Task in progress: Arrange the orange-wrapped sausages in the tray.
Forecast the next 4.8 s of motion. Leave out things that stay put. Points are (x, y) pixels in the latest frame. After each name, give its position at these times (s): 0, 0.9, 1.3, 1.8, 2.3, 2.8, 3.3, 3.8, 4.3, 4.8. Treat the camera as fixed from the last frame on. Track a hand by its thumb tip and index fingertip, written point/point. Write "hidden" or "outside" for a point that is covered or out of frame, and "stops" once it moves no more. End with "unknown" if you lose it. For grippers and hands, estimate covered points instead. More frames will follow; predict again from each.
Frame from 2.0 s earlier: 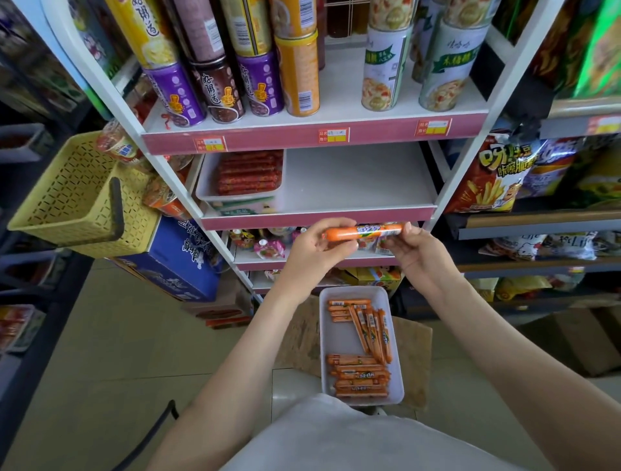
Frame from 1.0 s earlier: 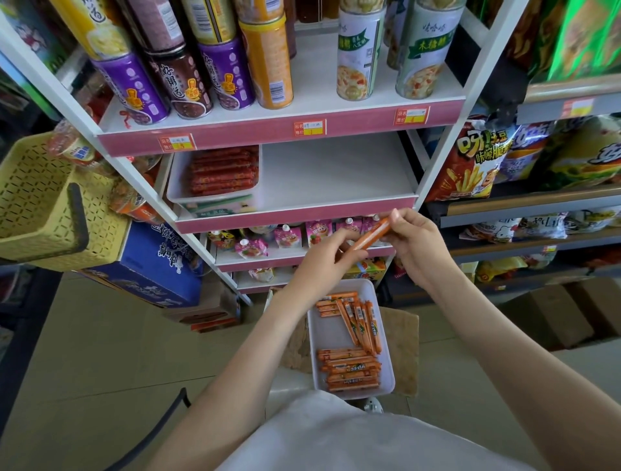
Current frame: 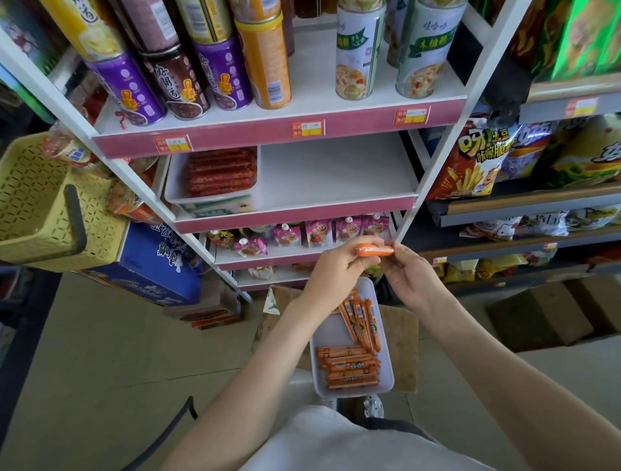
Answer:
orange-wrapped sausage: (375, 251) (368, 309) (372, 318) (373, 326) stops
orange-wrapped sausage: (332, 312) (332, 312) (332, 312) (336, 314) (330, 293) (373, 260) (329, 241) (305, 253) (335, 237) (313, 221)
orange-wrapped sausage: (347, 321) (347, 321) (344, 314) (347, 307) (335, 329) stops
left hand: (375, 256)/(382, 235) (313, 324)/(317, 308) (325, 320)/(323, 318) (329, 320)/(324, 323) (315, 289)/(318, 288) (336, 260)/(342, 262) (332, 236)/(342, 235) (302, 257)/(309, 250) (323, 249)/(320, 237) (328, 226)/(325, 228)
right hand: (395, 242)/(382, 240) (360, 324)/(368, 306) (352, 330)/(351, 305) (354, 332)/(352, 305) (350, 301)/(345, 290) (411, 253)/(397, 254) (363, 255)/(363, 259) (310, 252)/(304, 248) (380, 208)/(369, 213) (356, 222)/(348, 218)

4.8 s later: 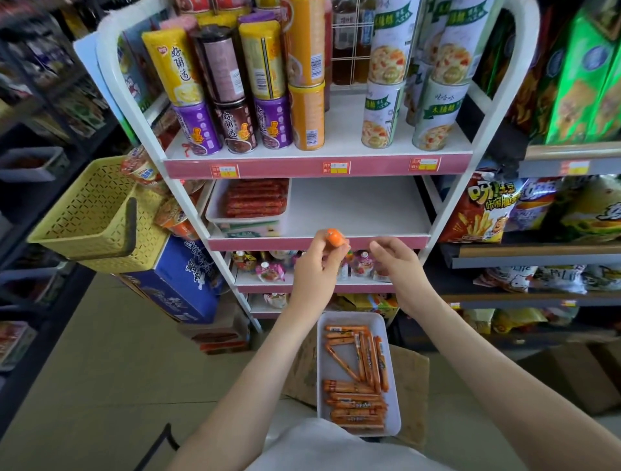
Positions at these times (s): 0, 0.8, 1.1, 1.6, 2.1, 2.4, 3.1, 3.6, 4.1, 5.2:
orange-wrapped sausage: (335, 239) (377, 255) (382, 255) (360, 284) (368, 344) (372, 341) hidden hidden hidden hidden
orange-wrapped sausage: (341, 341) (341, 341) (341, 341) (341, 341) (341, 341) (341, 341) (341, 341) (335, 336) (329, 331) (359, 258)
orange-wrapped sausage: (342, 362) (342, 362) (342, 362) (342, 362) (342, 362) (342, 358) (356, 353) (348, 353) stops
left hand: (347, 243)/(344, 246) (361, 261)/(366, 245) (363, 251)/(373, 239) (349, 259)/(355, 270) (338, 362)/(338, 366) (343, 354)/(344, 360) (361, 358)/(363, 350) (335, 345)/(335, 341) (330, 330)/(325, 328) (316, 253)/(330, 252)
right hand: (371, 245)/(365, 241) (414, 244)/(406, 245) (405, 250)/(395, 252) (356, 293)/(353, 267) (375, 365)/(364, 342) (369, 359)/(369, 335) (363, 362)/(363, 344) (357, 372)/(352, 347) (355, 372)/(354, 354) (403, 257)/(402, 262)

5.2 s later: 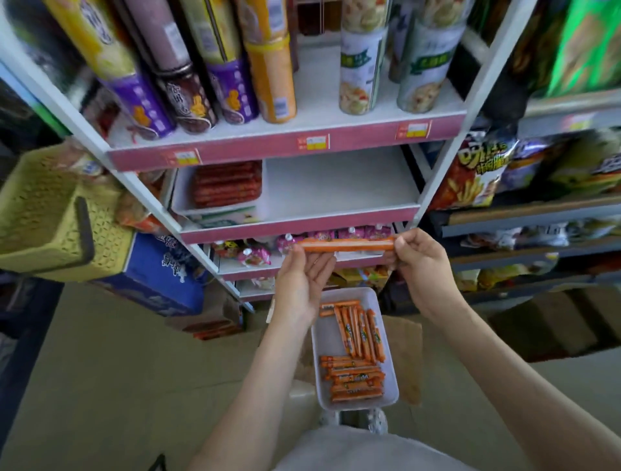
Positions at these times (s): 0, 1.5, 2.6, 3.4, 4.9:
orange-wrapped sausage: (347, 245) (364, 221) (391, 224) (363, 249) (370, 328)
orange-wrapped sausage: (335, 312) (335, 312) (335, 312) hidden (312, 309)
left hand: (299, 244)/(315, 241) (361, 224)/(363, 213) (349, 237)/(354, 231) (353, 249)/(353, 236) (311, 309)/(307, 306)
right hand: (395, 240)/(395, 248) (392, 222)/(383, 229) (426, 212)/(423, 201) (363, 262)/(359, 245) (341, 340)/(339, 319)

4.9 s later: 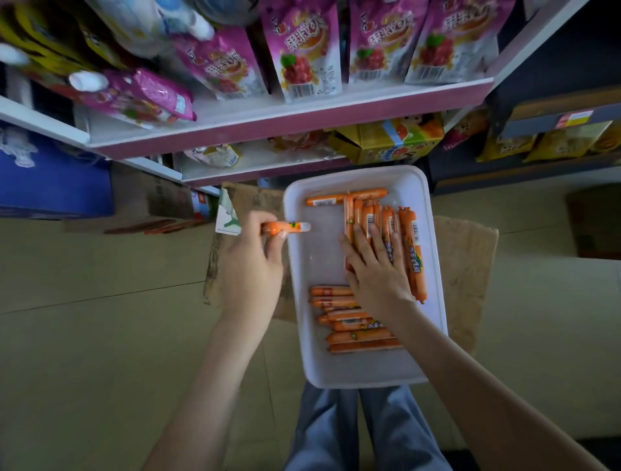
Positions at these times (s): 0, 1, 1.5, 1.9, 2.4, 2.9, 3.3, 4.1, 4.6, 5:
orange-wrapped sausage: (286, 227) hidden hidden hidden hidden hidden hidden hidden hidden (462, 204)

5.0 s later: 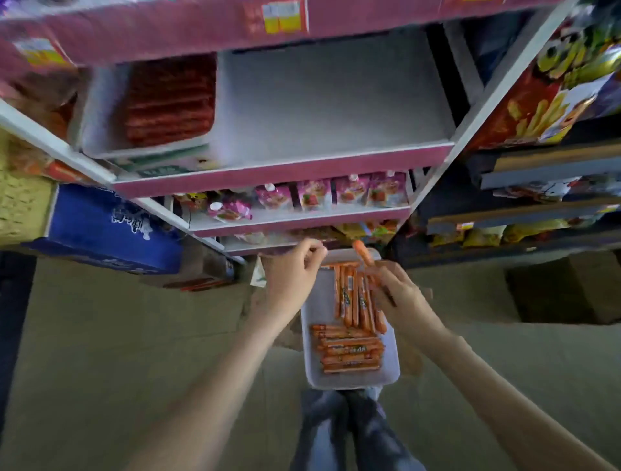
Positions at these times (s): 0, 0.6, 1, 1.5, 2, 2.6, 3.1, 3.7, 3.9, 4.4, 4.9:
orange-wrapped sausage: (372, 266) (366, 285) (370, 299) hidden hidden hidden hidden hidden hidden hidden hidden
orange-wrapped sausage: (338, 265) (338, 265) (330, 273) (343, 291) (431, 168) (393, 43) (451, 64) (453, 30) (463, 66) (438, 80) (426, 158)
left hand: (324, 246)/(324, 244) (326, 279)/(327, 262) (313, 290)/(313, 285) (338, 289)/(327, 289) (375, 182)/(384, 170) (447, 60)/(452, 75) (437, 139)/(415, 125) (491, 49)/(474, 6) (434, 104)/(447, 52) (417, 126)/(407, 67) (393, 180)/(405, 119)
right hand: (372, 283)/(358, 269) (354, 303)/(367, 278) (332, 315)/(329, 299) (365, 281)/(358, 271) (542, 159)/(560, 172) outside outside (474, 36)/outside (434, 75)/outside (424, 96)/(458, 31) (503, 136)/(465, 143)

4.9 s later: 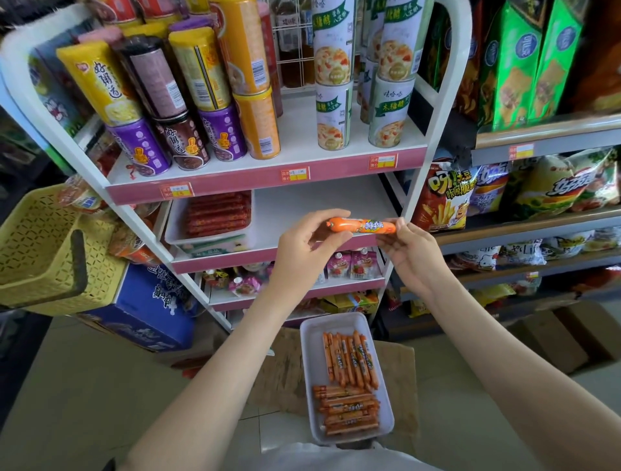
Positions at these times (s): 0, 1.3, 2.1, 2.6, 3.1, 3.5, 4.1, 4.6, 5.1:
orange-wrapped sausage: (362, 226) (355, 341) (357, 345) hidden hidden hidden hidden hidden hidden
orange-wrapped sausage: (335, 388) (335, 388) (330, 370) (349, 300) (375, 235) (407, 217) (461, 209) (459, 212) (437, 214)
left hand: (347, 231)/(348, 212) (322, 393)/(320, 391) (324, 365)/(324, 358) (335, 294)/(340, 289) (366, 223)/(369, 228) (392, 205)/(401, 215) (465, 222)/(455, 199) (458, 225)/(447, 209) (428, 215)/(433, 194)
right hand: (398, 219)/(382, 222) (346, 366)/(348, 341) (337, 370)/(333, 359) (379, 319)/(372, 310) (422, 245)/(416, 255) (438, 227)/(441, 222) (463, 224)/(473, 191) (460, 214)/(456, 202) (464, 223)/(453, 220)

